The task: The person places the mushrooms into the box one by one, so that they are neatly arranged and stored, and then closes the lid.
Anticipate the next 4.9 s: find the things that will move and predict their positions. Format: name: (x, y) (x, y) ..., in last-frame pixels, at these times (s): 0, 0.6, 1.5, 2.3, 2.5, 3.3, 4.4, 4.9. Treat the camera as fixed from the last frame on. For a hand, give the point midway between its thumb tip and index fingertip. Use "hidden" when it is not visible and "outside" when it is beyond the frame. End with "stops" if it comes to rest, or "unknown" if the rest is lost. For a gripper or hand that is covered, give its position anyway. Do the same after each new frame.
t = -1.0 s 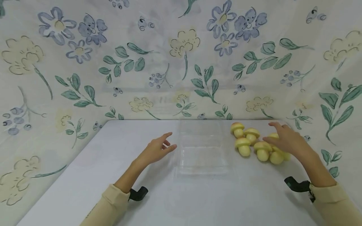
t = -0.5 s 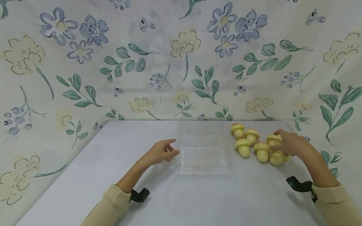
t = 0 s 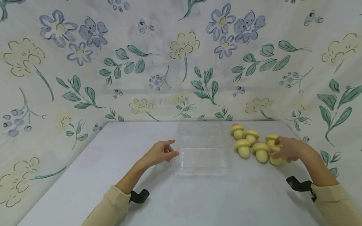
yellow toy mushroom: (277, 158) (275, 156) (275, 155) (275, 154) (273, 155) (271, 149) (256, 139) (240, 136)
yellow toy mushroom: (243, 148) (243, 148) (243, 148) (243, 148) (239, 149) (235, 151) stops
right hand: (263, 150) (262, 152) (260, 154) (261, 153) (259, 152) (256, 146) (243, 136) (228, 133)

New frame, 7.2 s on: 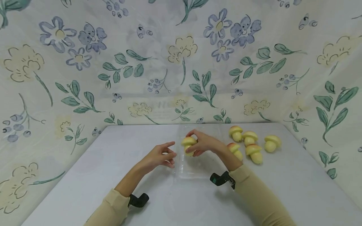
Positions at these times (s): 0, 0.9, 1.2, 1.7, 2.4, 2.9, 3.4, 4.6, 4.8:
yellow toy mushroom: (189, 146) (186, 150) stops
yellow toy mushroom: (255, 154) (255, 154) (255, 154) (255, 154) (255, 154) (255, 154) (255, 154) (265, 156) (265, 156)
right hand: (177, 144) (175, 147) (176, 148) (177, 146) (195, 141) (212, 139) (221, 141) (241, 140) (246, 142)

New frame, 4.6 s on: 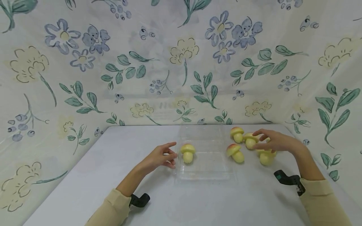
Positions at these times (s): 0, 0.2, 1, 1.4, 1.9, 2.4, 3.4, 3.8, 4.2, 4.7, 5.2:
yellow toy mushroom: (266, 156) (266, 157) (259, 154) (259, 154) (257, 153) (257, 153) (258, 152) (257, 149) (255, 146) (251, 143) (244, 142)
right hand: (242, 141) (247, 143) (247, 151) (246, 151) (244, 150) (244, 152) (245, 150) (244, 147) (241, 144) (237, 142) (231, 140)

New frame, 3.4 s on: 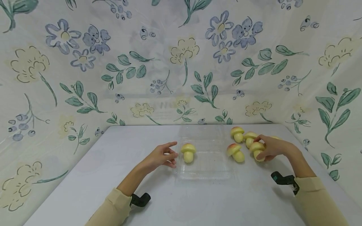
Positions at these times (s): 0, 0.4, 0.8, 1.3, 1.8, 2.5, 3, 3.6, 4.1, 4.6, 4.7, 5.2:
yellow toy mushroom: (258, 151) (257, 149) (255, 145) (251, 142) (244, 141) (236, 142) (227, 140) (214, 141) (211, 143) (210, 143) (210, 144) (207, 145)
right hand: (245, 150) (244, 147) (242, 144) (237, 142) (232, 140) (223, 140) (214, 139) (202, 140) (198, 141) (197, 142) (197, 143) (195, 144)

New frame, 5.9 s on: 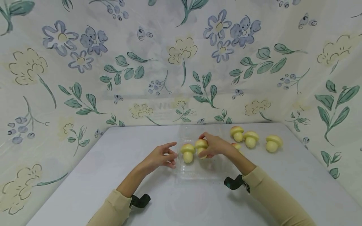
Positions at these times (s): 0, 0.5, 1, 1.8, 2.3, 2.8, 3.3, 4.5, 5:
yellow toy mushroom: (236, 147) (236, 147) (236, 147) (236, 147) (236, 147) (236, 147) (236, 147) (246, 147) (251, 147)
right hand: (190, 147) (191, 149) (192, 150) (194, 149) (197, 146) (206, 143) (212, 142) (224, 141) (231, 142)

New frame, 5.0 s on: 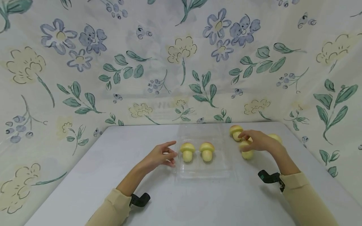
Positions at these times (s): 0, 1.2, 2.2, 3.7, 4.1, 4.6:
yellow toy mushroom: (246, 150) (244, 150) (244, 149) (242, 140) (241, 139) (239, 138)
right hand: (230, 144) (229, 147) (229, 148) (227, 140) (226, 139) (223, 138)

